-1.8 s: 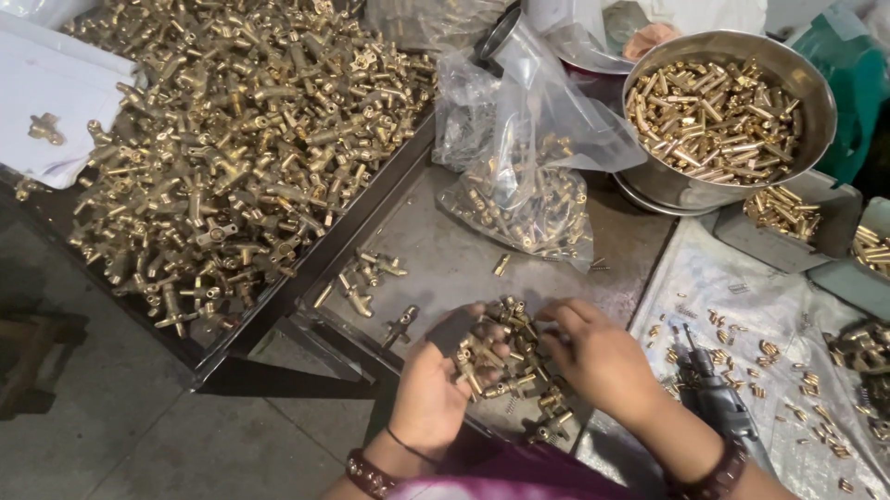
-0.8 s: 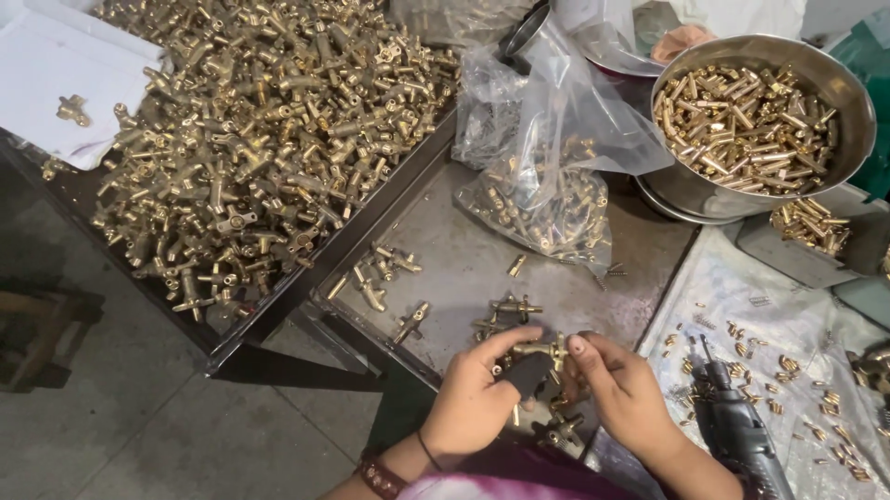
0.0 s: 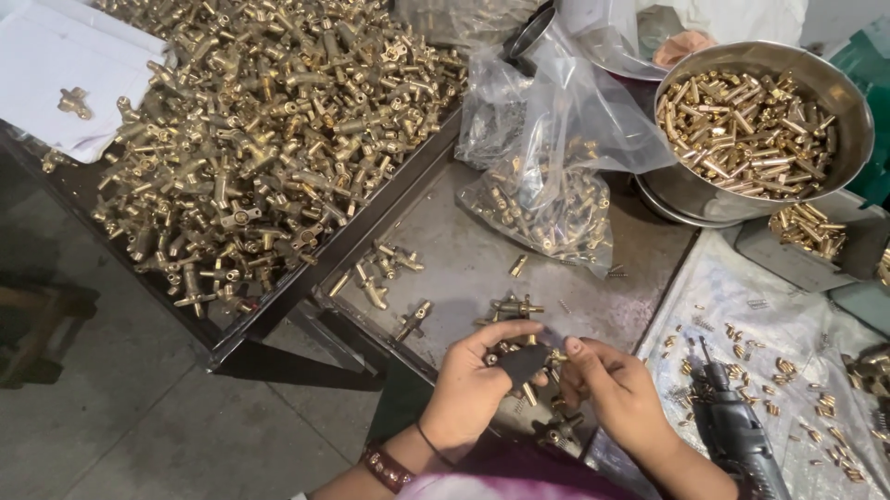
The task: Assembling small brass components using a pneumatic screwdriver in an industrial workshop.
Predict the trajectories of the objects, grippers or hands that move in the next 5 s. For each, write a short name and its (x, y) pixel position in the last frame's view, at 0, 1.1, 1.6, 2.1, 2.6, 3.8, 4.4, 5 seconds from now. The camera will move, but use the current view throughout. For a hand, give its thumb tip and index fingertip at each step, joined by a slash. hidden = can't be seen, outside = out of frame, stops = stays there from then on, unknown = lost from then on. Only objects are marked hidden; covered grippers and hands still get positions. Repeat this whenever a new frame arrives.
bunch of brass valve fittings: (531, 357) (552, 355) (540, 386) (539, 358) (450, 296) (417, 256) stops
handful of brass valve fittings: hidden hidden hidden hidden hidden (537, 364) (541, 366) (443, 304)
left hand: (530, 359)/(541, 328) (528, 376)/(560, 341) (543, 357)/(563, 351) (530, 370)/(552, 325) (444, 307)/(454, 267) (521, 369)/(540, 343) (519, 374)/(544, 348) (432, 282)/(456, 275)
right hand: (576, 345)/(572, 383) (596, 337)/(586, 375) (591, 359)/(591, 359) (588, 345)/(586, 384) (554, 371)/(557, 350) (563, 363)/(561, 372) (565, 364)/(575, 377) (560, 358)/(560, 341)

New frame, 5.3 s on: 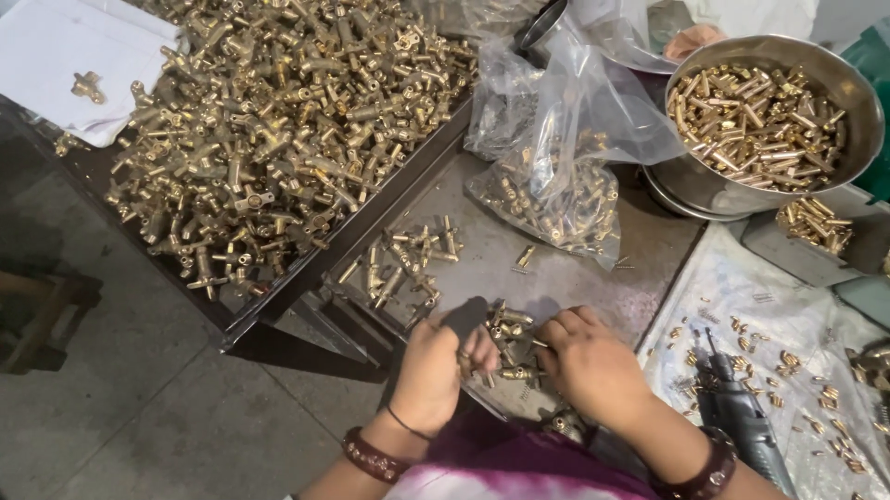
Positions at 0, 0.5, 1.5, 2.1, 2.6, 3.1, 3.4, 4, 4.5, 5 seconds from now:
handful of brass valve fittings: (473, 361) (530, 353) (536, 348) (480, 345) (519, 347) (530, 348) (532, 348) (507, 342) (452, 333) (553, 339)
left hand: (468, 306)/(468, 337) (516, 372)/(539, 336) (532, 359)/(549, 336) (475, 302)/(490, 304) (512, 341)/(527, 332) (528, 365)/(546, 340) (525, 359)/(542, 340) (499, 325)/(521, 313) (433, 290)/(460, 296) (552, 361)/(568, 332)
right hand: (543, 353)/(549, 335) (570, 343)/(558, 354) (572, 338)/(580, 358) (547, 397)/(537, 358) (577, 348)/(568, 337) (570, 346)/(560, 362) (568, 343)/(565, 366) (577, 349)/(571, 346) (521, 331)/(514, 311) (586, 330)/(590, 302)

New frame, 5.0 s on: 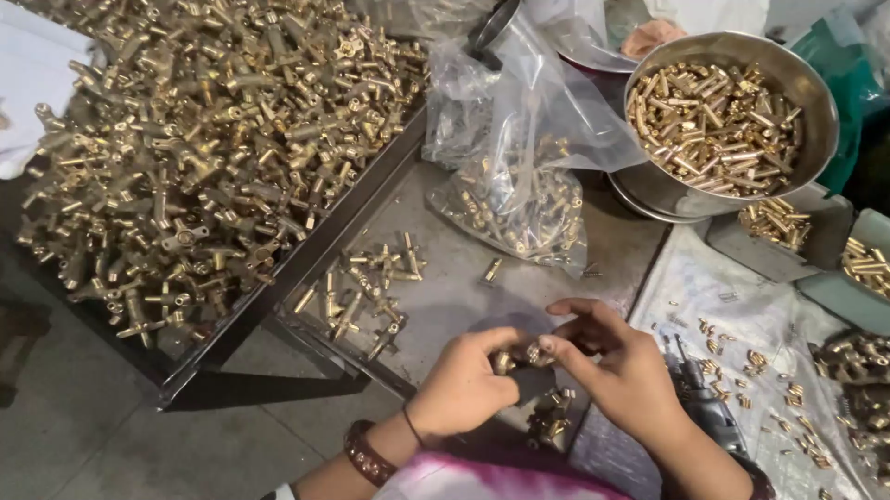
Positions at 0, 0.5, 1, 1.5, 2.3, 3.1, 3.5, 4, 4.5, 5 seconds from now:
handful of brass valve fittings: (520, 358) (489, 344) (506, 359) (508, 358) (462, 346) (495, 372) (520, 365) (519, 364) (516, 388) (511, 367)
left hand: (520, 382)/(534, 350) (505, 354)/(518, 334) (515, 358)/(532, 355) (516, 364)/(532, 332) (438, 301)/(476, 298) (497, 347)/(512, 332) (526, 384)/(547, 347) (531, 380)/(545, 359) (524, 360)/(545, 377) (519, 369)/(532, 347)
right hand: (552, 348)/(556, 317) (545, 358)/(543, 365) (565, 349)/(568, 366) (565, 343)/(559, 376) (554, 410)/(547, 389) (535, 398)/(547, 378) (577, 361)/(573, 385) (573, 353)/(576, 381) (563, 373)/(570, 367) (566, 350)/(569, 384)

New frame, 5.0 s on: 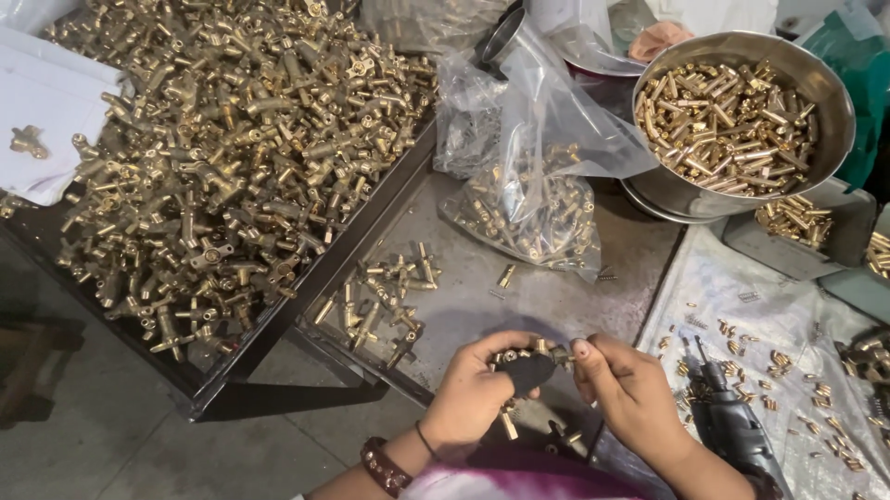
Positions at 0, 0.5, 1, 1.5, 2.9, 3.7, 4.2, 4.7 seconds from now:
handful of brass valve fittings: (524, 367) (417, 315) (394, 290) (382, 295) stops
brass valve fitting: (563, 439) (562, 420) (560, 400) (559, 381) (560, 368) (445, 313) (449, 361) (515, 368)
left hand: (534, 368)/(546, 346) (400, 278)/(422, 276) (405, 291)/(408, 267) (514, 376)/(534, 330) (538, 364)/(562, 374) (433, 298)/(454, 293) (460, 317)/(473, 329) (505, 358)/(521, 346)
right hand: (581, 348)/(585, 382) (603, 457)/(565, 411) (597, 447)/(551, 425) (579, 418)/(569, 373) (592, 367)/(588, 374) (536, 364)/(526, 361) (530, 376)/(530, 335) (549, 374)/(541, 325)

